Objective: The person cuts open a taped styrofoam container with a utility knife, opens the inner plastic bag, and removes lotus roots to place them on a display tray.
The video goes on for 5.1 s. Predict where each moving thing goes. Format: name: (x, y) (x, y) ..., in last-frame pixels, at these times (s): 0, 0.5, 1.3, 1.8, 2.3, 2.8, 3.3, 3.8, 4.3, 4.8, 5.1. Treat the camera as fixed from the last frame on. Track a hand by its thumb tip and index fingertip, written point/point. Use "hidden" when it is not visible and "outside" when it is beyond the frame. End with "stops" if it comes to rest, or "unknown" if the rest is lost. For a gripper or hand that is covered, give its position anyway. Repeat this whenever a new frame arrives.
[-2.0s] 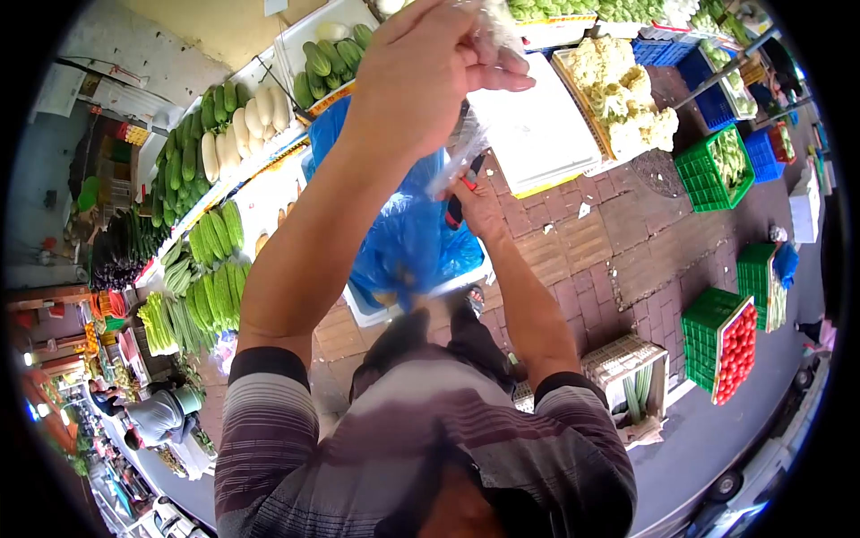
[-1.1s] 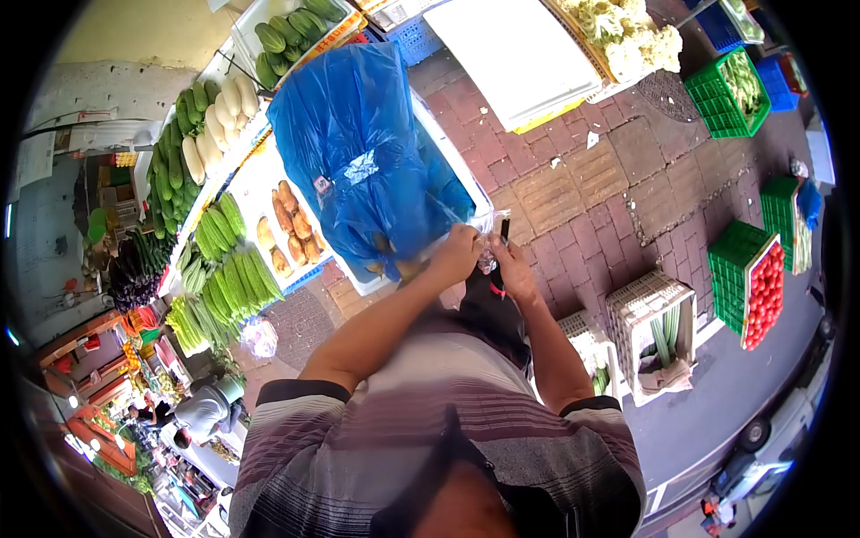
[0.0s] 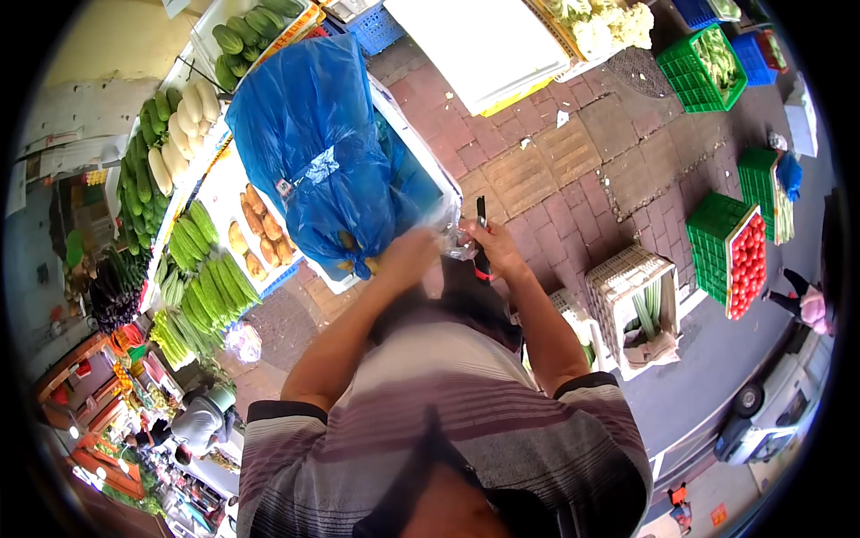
strip of clear packing tape: (454, 238) (434, 235) (420, 232) (429, 251) (429, 262) (442, 252) (458, 250) (452, 251) (451, 223) (475, 227) (474, 240)
red and black utility knife: (482, 242) (466, 213) (459, 200) (456, 191) stops
left hand: (437, 244)/(432, 239) (428, 251)/(422, 247) (423, 256)/(417, 252) (423, 251)/(422, 243) (417, 265)/(418, 253) (410, 267)/(421, 245) (440, 258)/(448, 247) (443, 259)/(451, 250) (397, 191)/(449, 190) (418, 201)/(463, 207) (438, 258)/(438, 269)
right hand: (470, 222)/(465, 228) (443, 197)/(457, 199) (438, 174)/(441, 174) (430, 233)/(415, 222) (433, 256)/(433, 254) (473, 247)/(471, 244) (479, 246)/(475, 234) (459, 240)/(460, 240) (472, 234)/(473, 228) (502, 217)/(503, 215) (497, 222)/(494, 223)

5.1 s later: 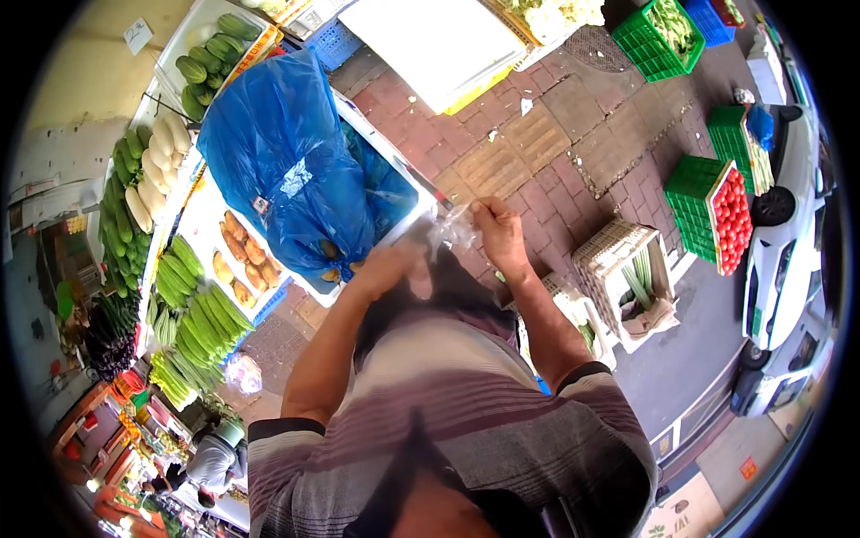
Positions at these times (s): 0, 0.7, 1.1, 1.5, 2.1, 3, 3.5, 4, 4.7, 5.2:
blue plastic bag of lotus roots: (282, 161) (282, 161) (282, 161) (281, 171) (282, 170) (213, 129) (220, 90) (232, 75) (225, 86) (215, 86)
strip of clear packing tape: (453, 229) (427, 252) (414, 246) (412, 236) (414, 236) (357, 227) (355, 272) (334, 282) (311, 283) (144, 248)
left hand: (421, 252)/(422, 264) (418, 226)/(421, 225) (405, 229)/(420, 230) (354, 276)/(337, 260) (355, 271)/(341, 272) (99, 119)/(104, 125) (111, 58)/(112, 64) (112, 51)/(115, 45) (101, 71)/(103, 70) (95, 84)/(99, 83)
right hand: (473, 207)/(470, 209) (432, 240)/(435, 236) (411, 246)/(409, 223) (420, 233)/(421, 223) (419, 247)/(426, 236) (361, 241)/(364, 230) (369, 291)/(366, 282) (346, 309)/(347, 305) (318, 297)/(320, 288) (149, 254)/(126, 220)

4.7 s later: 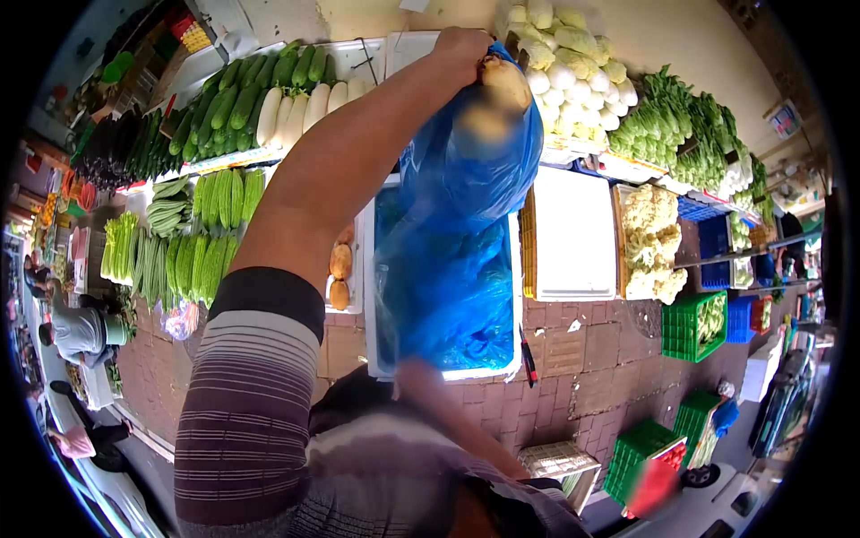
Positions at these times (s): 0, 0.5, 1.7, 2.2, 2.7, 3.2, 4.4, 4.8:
blue plastic bag of lotus roots: (473, 155) (473, 149) (463, 146) (446, 147) (446, 155) (458, 167) (466, 194) (459, 223)
strip of clear packing tape: (400, 363) (405, 250) (449, 61) (385, 60) (390, 240) (342, 248) (217, 122) (260, 72)
left hand: (491, 36)/(491, 36) (484, 38)/(482, 42) (463, 27)/(467, 38) (388, 23)/(398, 25) (383, 264)/(392, 250) (335, 253)/(344, 258) (199, 102)/(204, 102) (225, 41)/(232, 41)
right hand: (400, 378)/(403, 372) (391, 253)/(418, 204) (454, 71)/(473, 30) (453, 57)/(466, 39) (461, 64)/(478, 52) (501, 75)/(509, 64) (538, 143)/(539, 119) (525, 235)/(540, 215)

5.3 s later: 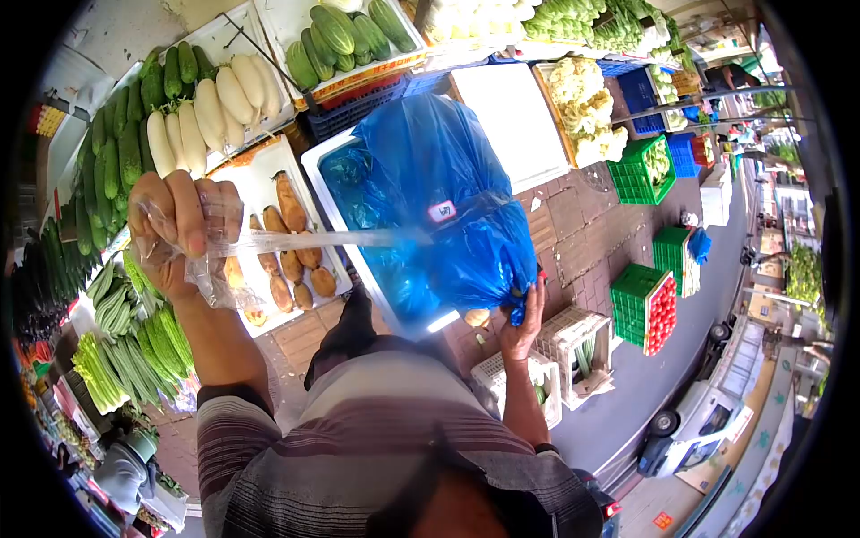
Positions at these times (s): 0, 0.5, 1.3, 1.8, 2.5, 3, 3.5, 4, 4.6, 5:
blue plastic bag of lotus roots: (450, 202) (456, 208) (505, 255) (505, 255) (505, 255) (505, 255) (498, 234) (498, 232) (487, 220) (483, 215)
strip of clear packing tape: (215, 256) (363, 322) (566, 303) (568, 248) (589, 253) (571, 240) (579, 237) (602, 245) stops
left hand: (136, 202)/(162, 233) (275, 306)/(297, 324) unknown
right hand: (511, 304)/(531, 283) (506, 320)/(517, 298) (560, 245)/(556, 238) (596, 243)/(586, 232) (580, 272)/(588, 242) (583, 243)/(579, 234) (588, 243)/(587, 233) (610, 247)/(607, 234) (609, 246)/(605, 236) (607, 251)/(605, 244)

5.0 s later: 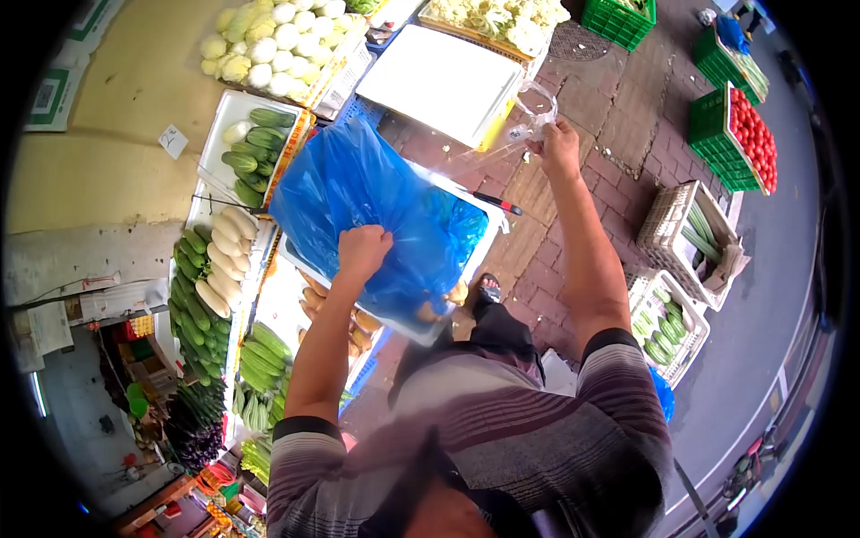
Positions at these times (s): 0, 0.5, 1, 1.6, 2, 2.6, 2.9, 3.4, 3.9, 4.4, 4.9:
blue plastic bag of lotus roots: (357, 213) (361, 208) (359, 209) (352, 210) (345, 211) (339, 221) (365, 219) stops
strip of clear packing tape: (532, 118) (530, 125) (533, 136) (532, 138) (545, 147) (594, 234) (564, 295) (503, 268) (506, 300) (461, 366) (497, 400)
left hand: (388, 233)/(379, 244) (411, 228)/(395, 224) (454, 256)/(447, 243) (442, 264)/(432, 253) (418, 272)/(411, 267) (417, 266)/(412, 255) (461, 278)/(457, 261) (483, 247)/(487, 249) (488, 277)/(493, 245) (456, 363)/(470, 343) (485, 370)/(495, 357)
right hand: (545, 124)/(541, 118) (542, 127)/(537, 120) (542, 145)/(537, 135) (538, 146)/(534, 133) (552, 154)/(548, 143) (603, 249)/(602, 237) (575, 299)/(569, 282) (493, 295)/(510, 269) (502, 325)/(505, 317) (472, 378)/(462, 375) (520, 417)/(516, 413)

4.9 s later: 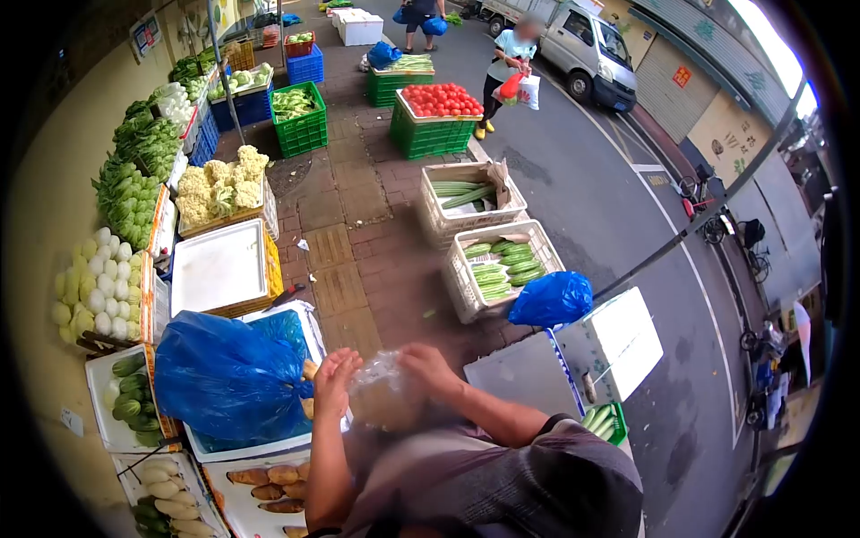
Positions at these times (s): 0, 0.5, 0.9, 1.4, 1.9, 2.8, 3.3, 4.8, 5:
strip of clear packing tape: (378, 370) (465, 318) (461, 316) (473, 316) (484, 321) hidden hidden hidden hidden
left hand: (346, 361)/(348, 352) (444, 322)/(447, 324) (460, 333)/(452, 332) (466, 322)/(463, 313) (473, 314)/(461, 307) (401, 368)/(397, 371) (416, 360)/(410, 364) (493, 420)/(484, 420) (484, 436)/(476, 438)
right hand: (398, 357)/(397, 360) (485, 311)/(480, 311) (485, 309)/(480, 309) (498, 310)/(489, 303) (498, 312)/(494, 316) (603, 216)/(598, 219) (510, 359)/(505, 363) (653, 373)/(653, 374) (658, 371)/(659, 371)

